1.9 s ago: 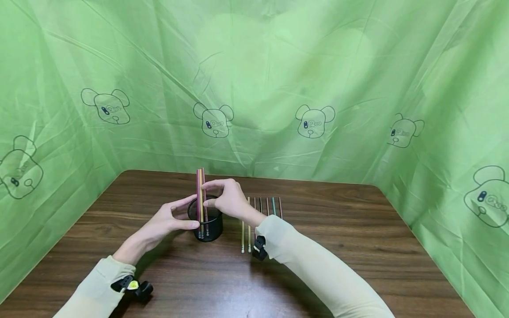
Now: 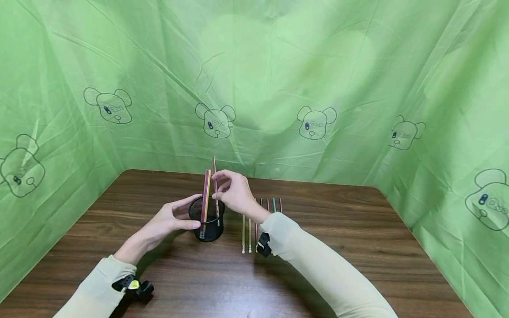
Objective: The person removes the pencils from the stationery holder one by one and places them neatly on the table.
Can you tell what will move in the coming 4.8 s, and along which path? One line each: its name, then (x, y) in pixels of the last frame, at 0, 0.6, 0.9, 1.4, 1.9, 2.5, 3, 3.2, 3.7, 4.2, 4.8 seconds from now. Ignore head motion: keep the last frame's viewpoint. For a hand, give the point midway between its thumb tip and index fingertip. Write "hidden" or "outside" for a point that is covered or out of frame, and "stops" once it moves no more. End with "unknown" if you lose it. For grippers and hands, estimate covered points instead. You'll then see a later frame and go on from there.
pink patterned pencil: (216, 191) (219, 186) (220, 178) (225, 175) (245, 186) (267, 200) (285, 212) (288, 217) (292, 222) stops
right hand: (210, 188) (212, 181) (214, 173) (220, 169) (239, 179) (262, 194) (280, 206) (284, 210) (288, 217) stops

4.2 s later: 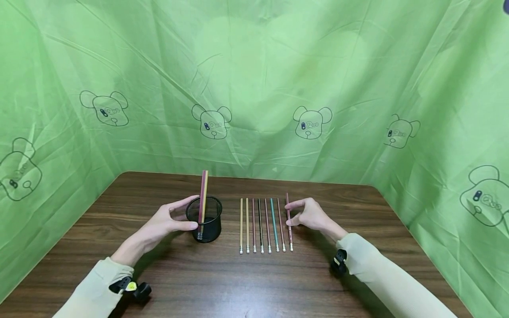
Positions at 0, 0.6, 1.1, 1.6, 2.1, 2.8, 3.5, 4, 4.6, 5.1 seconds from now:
right hand: (285, 217) (284, 219) (284, 220) (284, 219) (284, 219) (282, 214) (254, 209) (234, 204) (211, 198) (204, 198)

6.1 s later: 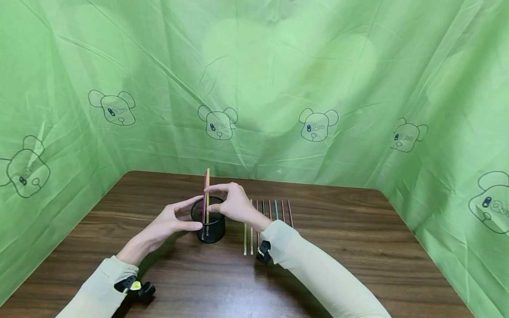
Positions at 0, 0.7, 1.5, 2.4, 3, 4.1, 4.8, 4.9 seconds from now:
yellow pencil: (208, 202) (212, 198) (219, 190) (221, 183) (233, 185) (280, 207) (299, 217) (300, 219)
right hand: (202, 201) (204, 198) (212, 189) (214, 179) (226, 182) (275, 203) (295, 214) (296, 215)

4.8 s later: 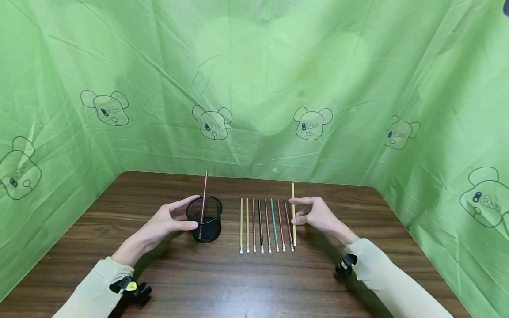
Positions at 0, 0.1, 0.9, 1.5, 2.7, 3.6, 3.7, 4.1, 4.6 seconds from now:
yellow pencil: (293, 215) (295, 216) (299, 221) (297, 223) (296, 225) stops
right hand: (290, 212) (292, 214) (295, 219) (294, 221) (293, 224) (263, 211) (255, 208) (226, 203) (205, 201)

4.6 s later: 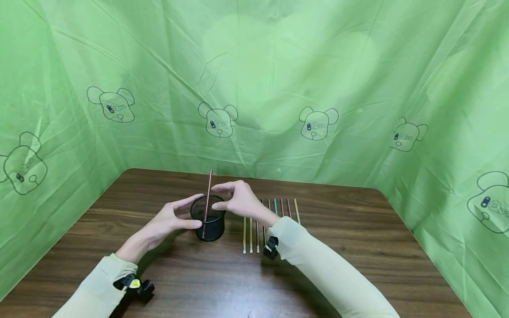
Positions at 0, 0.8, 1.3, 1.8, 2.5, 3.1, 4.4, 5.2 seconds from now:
red striped pencil: (207, 203) (202, 203) (204, 201) (205, 202) (215, 187) (219, 178) (261, 196) (294, 213)
right hand: (209, 199) (199, 202) (199, 200) (199, 203) (209, 184) (214, 173) (256, 191) (292, 207)

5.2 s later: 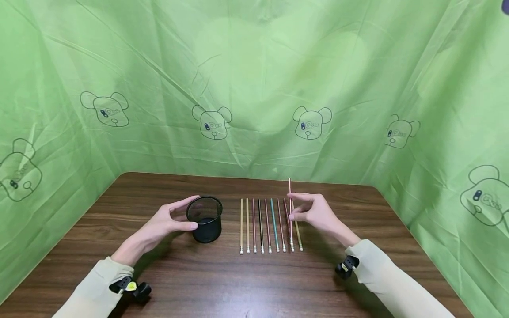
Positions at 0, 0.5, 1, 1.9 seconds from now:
red striped pencil: (290, 212) (307, 218) (309, 222) (306, 223)
right hand: (288, 207) (305, 214) (307, 218) (303, 220)

